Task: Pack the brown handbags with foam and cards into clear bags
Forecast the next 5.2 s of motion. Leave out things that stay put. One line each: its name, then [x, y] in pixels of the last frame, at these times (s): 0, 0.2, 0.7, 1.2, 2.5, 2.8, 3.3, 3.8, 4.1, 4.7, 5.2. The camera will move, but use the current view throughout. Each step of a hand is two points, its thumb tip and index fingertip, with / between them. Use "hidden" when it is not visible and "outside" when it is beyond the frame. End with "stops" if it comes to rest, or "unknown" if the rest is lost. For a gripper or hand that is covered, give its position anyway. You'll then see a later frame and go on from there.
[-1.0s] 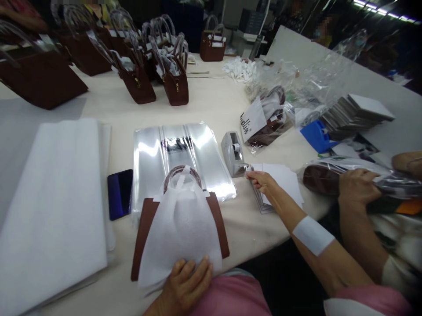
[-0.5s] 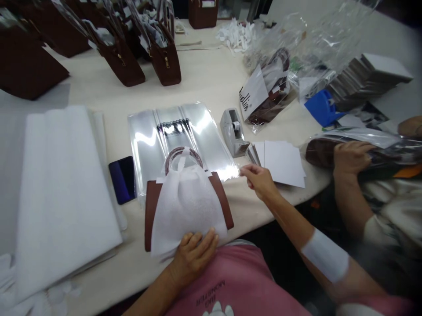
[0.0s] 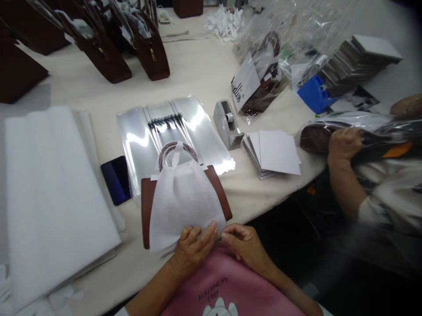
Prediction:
brown handbag wrapped in white foam: [184, 200] [185, 201] [184, 202] [183, 201] [161, 193] [173, 189] [174, 187] [171, 191] [173, 188] [176, 182] [179, 179]
left hand: [208, 240]/[217, 233] [209, 241]/[217, 237] [211, 240]/[216, 236] [210, 239]/[221, 231] [153, 224]/[156, 224] [159, 224]/[162, 222] [162, 236]/[165, 234] [157, 224]/[159, 226] [155, 225]/[158, 226] [158, 226]/[155, 215] [153, 222]/[156, 209]
right hand: [223, 234]/[223, 239] [222, 231]/[221, 234] [223, 234]/[229, 228] [222, 226]/[229, 225] [169, 225]/[141, 230] [177, 226]/[153, 232] [180, 222]/[158, 225] [178, 225]/[155, 232] [180, 227]/[163, 229] [177, 228]/[163, 229] [215, 180]/[213, 176]

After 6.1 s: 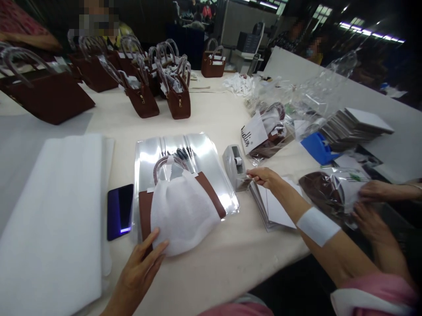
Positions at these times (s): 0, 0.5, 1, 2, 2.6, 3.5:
brown handbag wrapped in white foam: [181, 211] [184, 210] [177, 212] [182, 211] [180, 212] [185, 252]
left hand: [160, 256]/[167, 244] [158, 259]/[160, 246] [157, 263]/[155, 258] [158, 264]/[166, 258] [157, 264]/[165, 257] [160, 315]/[171, 308]
right hand: [248, 171]/[248, 175] [240, 198]/[243, 202] [164, 270]/[167, 277] [171, 260]/[174, 260] [170, 271]/[170, 279] [189, 209]/[188, 208]

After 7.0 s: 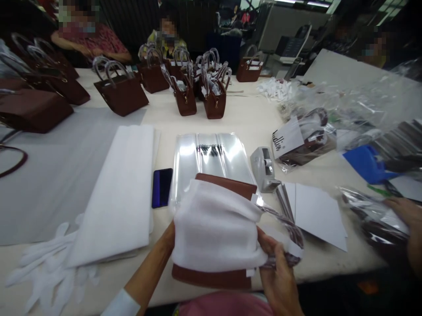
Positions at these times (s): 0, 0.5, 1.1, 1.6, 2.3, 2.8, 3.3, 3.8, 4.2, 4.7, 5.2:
brown handbag wrapped in white foam: [218, 231] [205, 238] [202, 234] [199, 236] [213, 227] [209, 221] [211, 221] [213, 220] [211, 221] [211, 229] hidden
white cardboard card: [319, 215] [319, 215] [319, 215] [319, 215] [319, 215] [319, 215] [317, 209] [317, 210] [318, 210] [319, 209] [310, 199]

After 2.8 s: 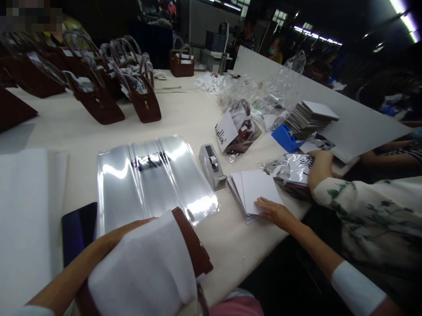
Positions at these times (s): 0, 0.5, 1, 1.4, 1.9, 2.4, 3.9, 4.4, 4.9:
brown handbag wrapped in white foam: [146, 268] [149, 266] [152, 264] [151, 266] [150, 279] hidden hidden hidden outside
white cardboard card: [260, 191] [260, 192] [260, 193] [261, 194] [261, 193] [248, 192] hidden hidden hidden
right hand: [262, 213]/[254, 202] [257, 203]/[254, 192] [259, 221]/[253, 206] [254, 219]/[250, 200] [256, 218]/[249, 207] [270, 198]/[271, 192] [253, 218]/[249, 199] [254, 206]/[249, 193] [249, 191]/[248, 173]

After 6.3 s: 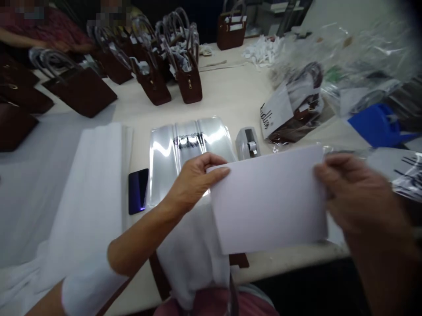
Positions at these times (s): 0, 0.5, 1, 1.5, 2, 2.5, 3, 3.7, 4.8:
white cardboard card: [270, 201] [182, 261] [167, 259] [177, 237] [170, 235] stops
clear plastic bag with logo: [190, 154] [190, 154] [190, 154] [190, 154] [194, 163] [190, 164] [187, 163] [172, 160] [166, 160]
left hand: [230, 170]/[227, 166] [156, 222]/[160, 222] [157, 217]/[159, 219] [164, 199]/[168, 192] [166, 201]/[169, 201] [157, 177]/[157, 180] [159, 179]/[156, 181] [150, 173]/[149, 176] [144, 161]/[144, 164]
right hand: [299, 182]/[301, 181] [212, 214]/[219, 216] [185, 249]/[179, 223] [185, 248]/[176, 222] [200, 210]/[194, 196] [212, 184]/[206, 178] [198, 174]/[200, 163] [171, 166]/[175, 165] [161, 168]/[160, 169]

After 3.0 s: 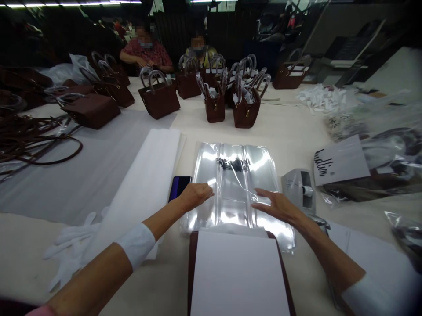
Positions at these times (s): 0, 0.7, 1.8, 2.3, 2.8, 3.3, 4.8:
clear plastic bag with logo: [234, 184] [222, 177] [219, 176] [225, 174] [249, 168] [247, 135] [214, 79]
left hand: [214, 193]/[208, 194] [213, 187]/[210, 189] [214, 175]/[211, 177] [216, 164]/[216, 168] [189, 168]/[193, 165] [243, 213]/[249, 213] outside
right hand: [253, 203]/[253, 190] [229, 186]/[230, 184] [227, 186]/[223, 187] [228, 170]/[223, 172] [244, 141]/[270, 125] [234, 104]/[293, 63] [263, 106]/[389, 21]

